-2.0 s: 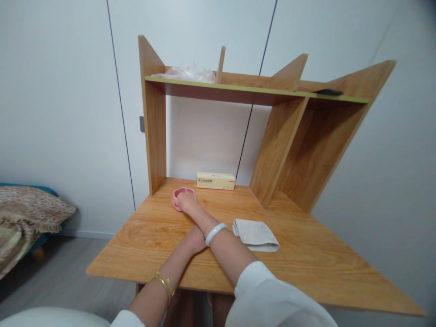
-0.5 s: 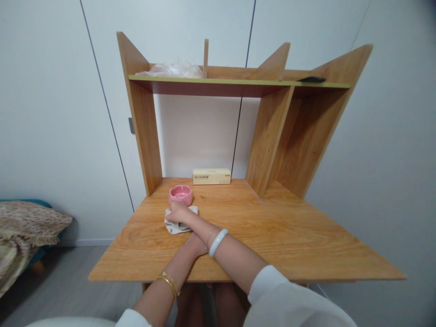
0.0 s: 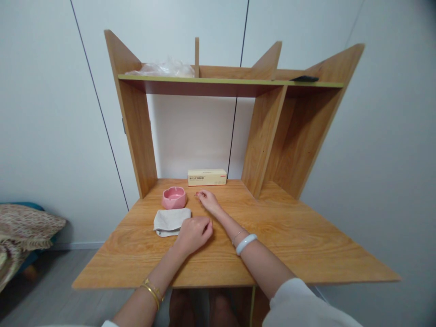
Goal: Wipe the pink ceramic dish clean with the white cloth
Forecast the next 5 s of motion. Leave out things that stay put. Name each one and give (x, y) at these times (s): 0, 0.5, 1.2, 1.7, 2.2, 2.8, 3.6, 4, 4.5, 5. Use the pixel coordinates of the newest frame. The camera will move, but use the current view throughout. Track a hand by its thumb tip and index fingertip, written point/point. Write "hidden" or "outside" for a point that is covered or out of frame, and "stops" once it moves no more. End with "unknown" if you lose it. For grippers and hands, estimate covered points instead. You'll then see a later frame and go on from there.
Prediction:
pink ceramic dish: (174, 197) (174, 197) (174, 197) (175, 199) (176, 198) (192, 202) (206, 194) (205, 199) (208, 205) (210, 197)
white cloth: (171, 221) (171, 221) (171, 221) (171, 221) (171, 221) (171, 221) (202, 213) (239, 190) (227, 208) (228, 213)
left hand: (208, 223)/(206, 232) (169, 192)/(172, 198) (164, 196)/(161, 193) (169, 194)/(170, 198) (171, 194)/(172, 198) (181, 199)/(181, 203) (191, 191)/(191, 197) (203, 194)/(197, 196) (201, 198)/(201, 192) (214, 201)/(201, 187)
right hand: (196, 195)/(193, 198) (201, 205)/(199, 208) (202, 210)/(199, 209) (203, 211)/(198, 208) (195, 210)/(192, 212) (195, 205)/(197, 202) (204, 206)/(201, 204) (232, 183)/(229, 181) (213, 191)/(215, 190) (219, 199)/(219, 190)

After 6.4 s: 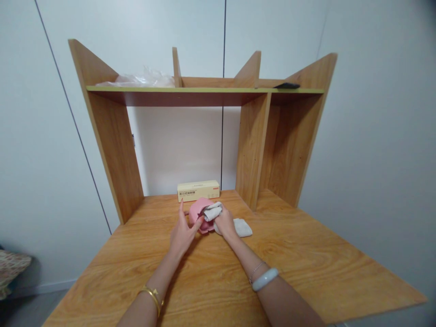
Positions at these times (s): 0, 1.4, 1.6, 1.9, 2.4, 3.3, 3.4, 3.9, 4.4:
pink ceramic dish: (200, 214) (201, 217) (202, 208) (199, 219) (200, 210) (199, 216) (199, 218) (198, 214) (203, 206)
left hand: (202, 218)/(184, 202) (201, 222)/(192, 204) stops

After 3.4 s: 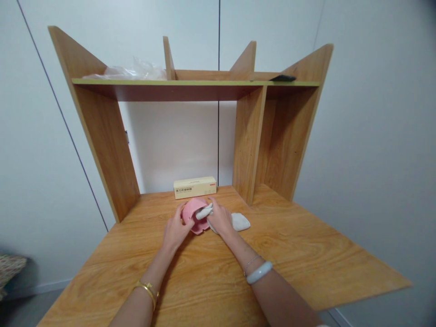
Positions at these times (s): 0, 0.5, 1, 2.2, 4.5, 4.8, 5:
pink ceramic dish: (196, 214) (194, 210) (199, 202) (198, 206) (227, 209) stops
white cloth: (219, 219) (216, 221) (215, 222) (216, 223) (229, 266) stops
left hand: (192, 218)/(187, 205) (195, 219)/(188, 203) (201, 219)/(189, 203) (197, 214)/(184, 198) (188, 211)/(193, 221) (190, 213)/(195, 227) (195, 214)/(197, 233)
right hand: (209, 213)/(208, 201) (207, 211)/(207, 201) (209, 206)/(205, 201) (210, 208)/(207, 203) (236, 204)/(234, 210) (235, 202)/(237, 204) (243, 225)/(244, 218)

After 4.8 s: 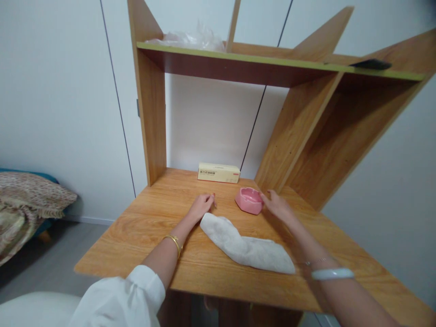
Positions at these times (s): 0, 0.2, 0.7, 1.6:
white cloth: (245, 249) (245, 249) (254, 237) (265, 232)
left hand: (214, 194)/(216, 207) (219, 196)/(217, 213) (224, 230)/(230, 219) (257, 241)/(269, 242)
right hand: (259, 195)/(260, 198) (264, 218)/(265, 213) (282, 227)/(285, 231) (271, 207)/(270, 194)

